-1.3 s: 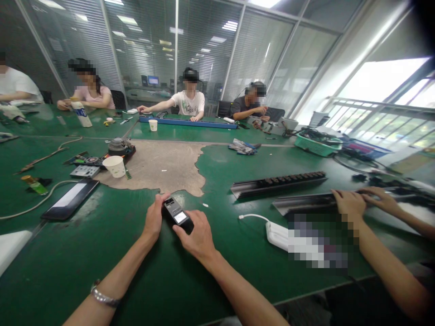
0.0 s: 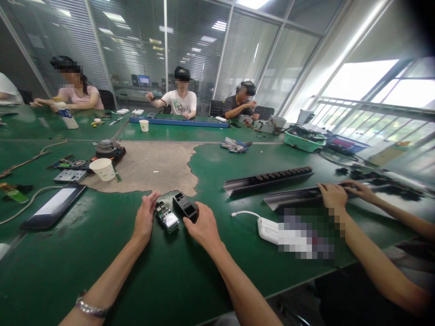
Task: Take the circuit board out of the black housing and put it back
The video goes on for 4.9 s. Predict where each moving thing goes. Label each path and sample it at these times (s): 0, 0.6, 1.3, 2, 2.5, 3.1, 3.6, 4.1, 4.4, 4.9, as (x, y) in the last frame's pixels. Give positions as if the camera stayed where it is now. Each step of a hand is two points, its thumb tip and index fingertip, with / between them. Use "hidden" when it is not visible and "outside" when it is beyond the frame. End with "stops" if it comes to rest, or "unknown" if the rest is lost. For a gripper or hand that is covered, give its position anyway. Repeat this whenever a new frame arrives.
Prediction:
black plastic housing: (186, 206) (172, 206) (166, 216) (180, 199) (185, 207) (174, 206) (167, 211) (168, 217) (167, 215) (190, 201)
right hand: (188, 218)/(193, 205) (175, 217)/(179, 207) (167, 230)/(174, 213) (182, 214)/(187, 200) (187, 219)/(192, 205) (177, 217)/(181, 205) (169, 225)/(174, 210) (167, 233)/(175, 214) (167, 230)/(172, 216) (190, 211)/(194, 203)

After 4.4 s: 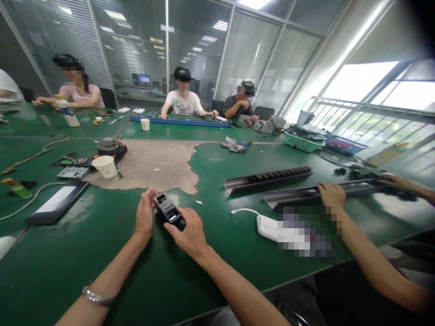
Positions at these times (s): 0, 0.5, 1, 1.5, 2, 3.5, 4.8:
black plastic housing: (169, 210) (191, 198) (190, 202) (179, 198) (169, 212) (185, 204) (162, 209)
left hand: (144, 195)/(154, 188) (144, 194)/(154, 189) (145, 194)/(155, 188) (144, 194)/(155, 188) (142, 196)/(152, 188) (136, 194)/(153, 188) (134, 196)/(148, 187)
right hand: (169, 224)/(174, 211) (191, 207)/(195, 200) (188, 214)/(199, 199) (182, 211)/(185, 201) (170, 224)/(175, 212) (187, 212)/(190, 201) (161, 223)/(168, 213)

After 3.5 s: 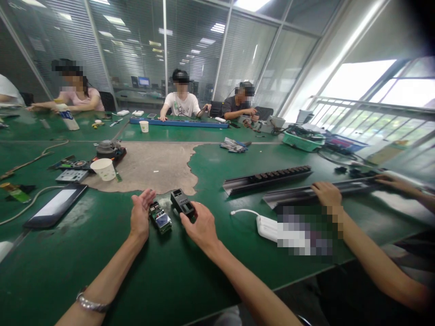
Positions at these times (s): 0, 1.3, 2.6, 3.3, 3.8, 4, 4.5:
black plastic housing: (184, 206) (160, 211) (172, 203) (184, 210) (165, 211) (159, 212) (159, 218)
right hand: (185, 214)/(188, 203) (159, 226)/(166, 215) (175, 218)/(180, 201) (183, 223)/(190, 207) (169, 224)/(171, 211) (161, 226)/(164, 211) (159, 235)/(167, 210)

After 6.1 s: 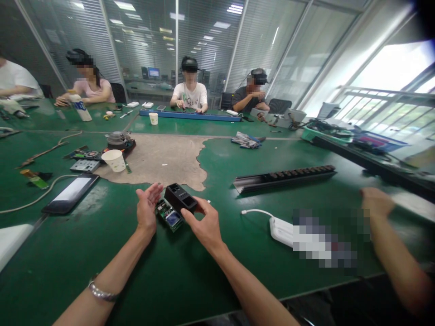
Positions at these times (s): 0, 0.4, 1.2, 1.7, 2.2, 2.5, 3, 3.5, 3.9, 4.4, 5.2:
black plastic housing: (180, 198) (169, 207) (169, 210) (170, 215) (181, 198) (188, 201) (176, 205) (171, 211) (171, 212) (167, 212) (171, 214)
left hand: (138, 192)/(159, 184) (136, 193)/(158, 184) (123, 197)/(149, 187) (134, 194)/(157, 186) (134, 193)/(156, 185) (135, 193)/(157, 186) (135, 192)/(157, 185) (136, 193)/(157, 185) (135, 194)/(156, 186) (139, 192)/(157, 188) (139, 195)/(152, 187)
right hand: (185, 211)/(189, 199) (173, 223)/(178, 204) (172, 226)/(177, 207) (171, 230)/(177, 209) (184, 213)/(188, 197) (190, 212)/(196, 197) (182, 218)/(186, 201) (176, 227)/(180, 207) (175, 226)/(180, 206) (172, 227)/(176, 206) (171, 228)/(175, 214)

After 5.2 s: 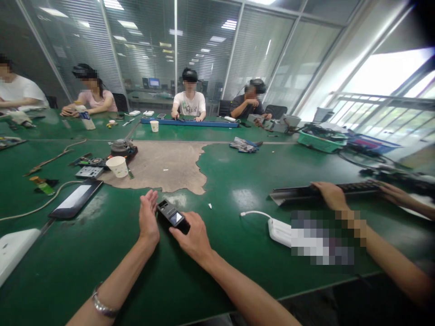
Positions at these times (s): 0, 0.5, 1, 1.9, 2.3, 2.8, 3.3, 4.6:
black plastic housing: (173, 216) (177, 203) (187, 205) (173, 210) (175, 210) (174, 209) (173, 217) (193, 203)
left hand: (143, 198)/(155, 191) (147, 200)/(158, 191) (149, 199)/(160, 190) (147, 198)/(160, 190) (148, 198)/(160, 190) (148, 199)/(160, 190) (149, 199)/(164, 192) (144, 199)/(158, 191)
right hand: (174, 230)/(177, 216) (181, 219)/(187, 202) (188, 217)/(195, 202) (177, 225)/(181, 209) (178, 225)/(182, 208) (177, 225)/(182, 207) (172, 231)/(180, 209) (193, 210)/(196, 199)

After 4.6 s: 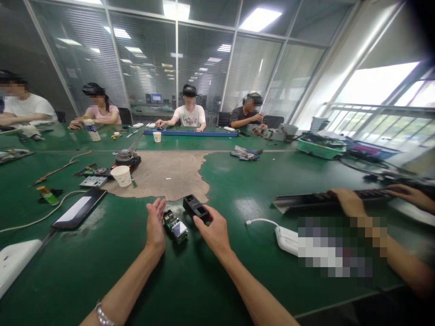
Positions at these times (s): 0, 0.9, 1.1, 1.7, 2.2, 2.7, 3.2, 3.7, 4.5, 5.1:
black plastic housing: (197, 210) (181, 215) (176, 219) (177, 225) (177, 226) (177, 225) (194, 201) (191, 219) (174, 220) (175, 227)
left hand: (148, 206)/(162, 198) (145, 206)/(160, 198) (146, 207)/(162, 199) (158, 206)/(165, 199) (158, 208)/(163, 199) (147, 205)/(164, 199) (144, 206)/(163, 199) (145, 204)/(164, 197) (145, 203)/(160, 197) (154, 204)/(170, 201)
right hand: (197, 217)/(200, 206) (181, 228)/(187, 215) (175, 233)/(182, 218) (175, 245)/(184, 220) (175, 246)/(185, 221) (178, 241)/(183, 222) (199, 217)/(202, 201) (195, 231)/(198, 212) (181, 235)/(182, 214) (179, 242)/(181, 221)

